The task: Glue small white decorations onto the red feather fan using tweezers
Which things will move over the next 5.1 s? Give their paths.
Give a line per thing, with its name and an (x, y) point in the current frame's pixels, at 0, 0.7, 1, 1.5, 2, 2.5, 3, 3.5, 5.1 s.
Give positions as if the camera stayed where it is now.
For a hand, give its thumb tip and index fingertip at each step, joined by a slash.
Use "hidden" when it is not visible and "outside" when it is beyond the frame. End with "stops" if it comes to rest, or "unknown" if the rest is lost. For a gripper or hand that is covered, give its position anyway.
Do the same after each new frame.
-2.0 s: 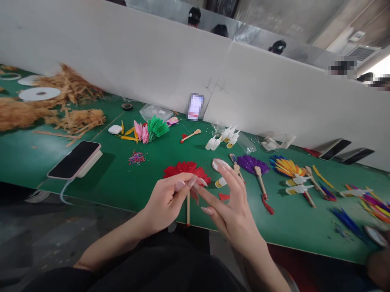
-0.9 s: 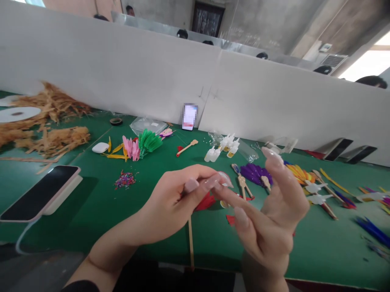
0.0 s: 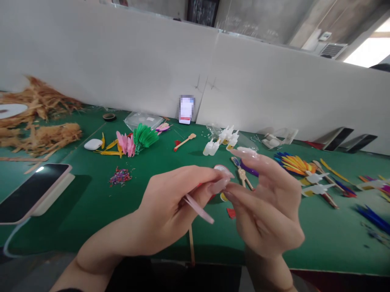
pink tweezers: (195, 206) (189, 213) (182, 210) (184, 213) (180, 218) (189, 226) (188, 229) (190, 229) (196, 221)
left hand: (215, 190)/(228, 181) (220, 187)/(230, 183) (220, 186)/(231, 186) (226, 186)/(234, 189) (217, 186)/(237, 190) (224, 190)/(232, 190) (227, 188)/(238, 188) (218, 187)/(231, 188) (224, 184)/(231, 186)
right hand: (232, 187)/(221, 184) (239, 186)/(216, 190) (240, 183)/(216, 187) (206, 196)/(201, 182) (230, 191)/(217, 191) (238, 185)/(220, 188) (246, 185)/(223, 194) (238, 186)/(222, 190) (234, 188)/(222, 192)

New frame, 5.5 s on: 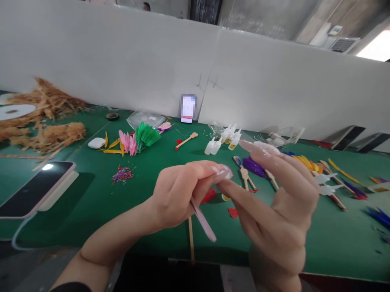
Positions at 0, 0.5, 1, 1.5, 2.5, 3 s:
pink tweezers: (201, 217) (181, 204) (190, 211) (193, 205) (176, 188) (175, 179)
left hand: (217, 175)/(222, 174) (208, 168)/(206, 175) (218, 179)/(222, 176) (205, 164)/(206, 165) (215, 173)/(217, 173) (197, 151)/(197, 152)
right hand: (229, 183)/(215, 183) (227, 185)/(214, 179) (229, 183)/(218, 181) (226, 183)/(213, 173) (228, 182)/(216, 180) (230, 183)/(215, 178)

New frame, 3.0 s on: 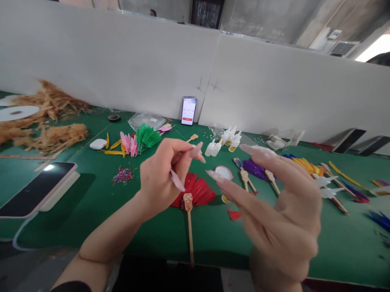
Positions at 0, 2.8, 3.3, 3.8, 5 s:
pink tweezers: (177, 180) (159, 205) (163, 188) (166, 164) (166, 183)
left hand: (198, 152)/(198, 154) (213, 197)/(205, 206) (214, 203)/(194, 212) (211, 168)/(192, 191) (200, 165)/(206, 162)

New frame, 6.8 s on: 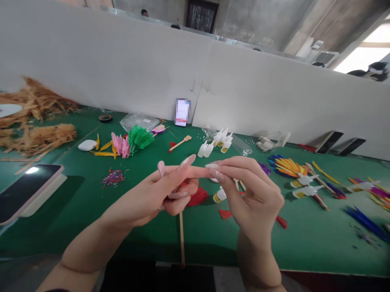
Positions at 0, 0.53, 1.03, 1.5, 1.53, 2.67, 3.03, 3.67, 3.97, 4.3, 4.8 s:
pink tweezers: (161, 170) (141, 213) (153, 222) (159, 227) (159, 226) (139, 219) (107, 180) (200, 164) hidden hidden hidden
left hand: (188, 158)/(220, 173) (201, 228)/(226, 206) (159, 239)/(231, 265) (168, 230)/outside (168, 231)/outside unknown
right hand: (216, 172)/(210, 173) (180, 161)/(179, 167) (103, 177)/(108, 170) (99, 176)/(103, 170) (98, 176)/(103, 170) (93, 176)/(97, 168) unknown

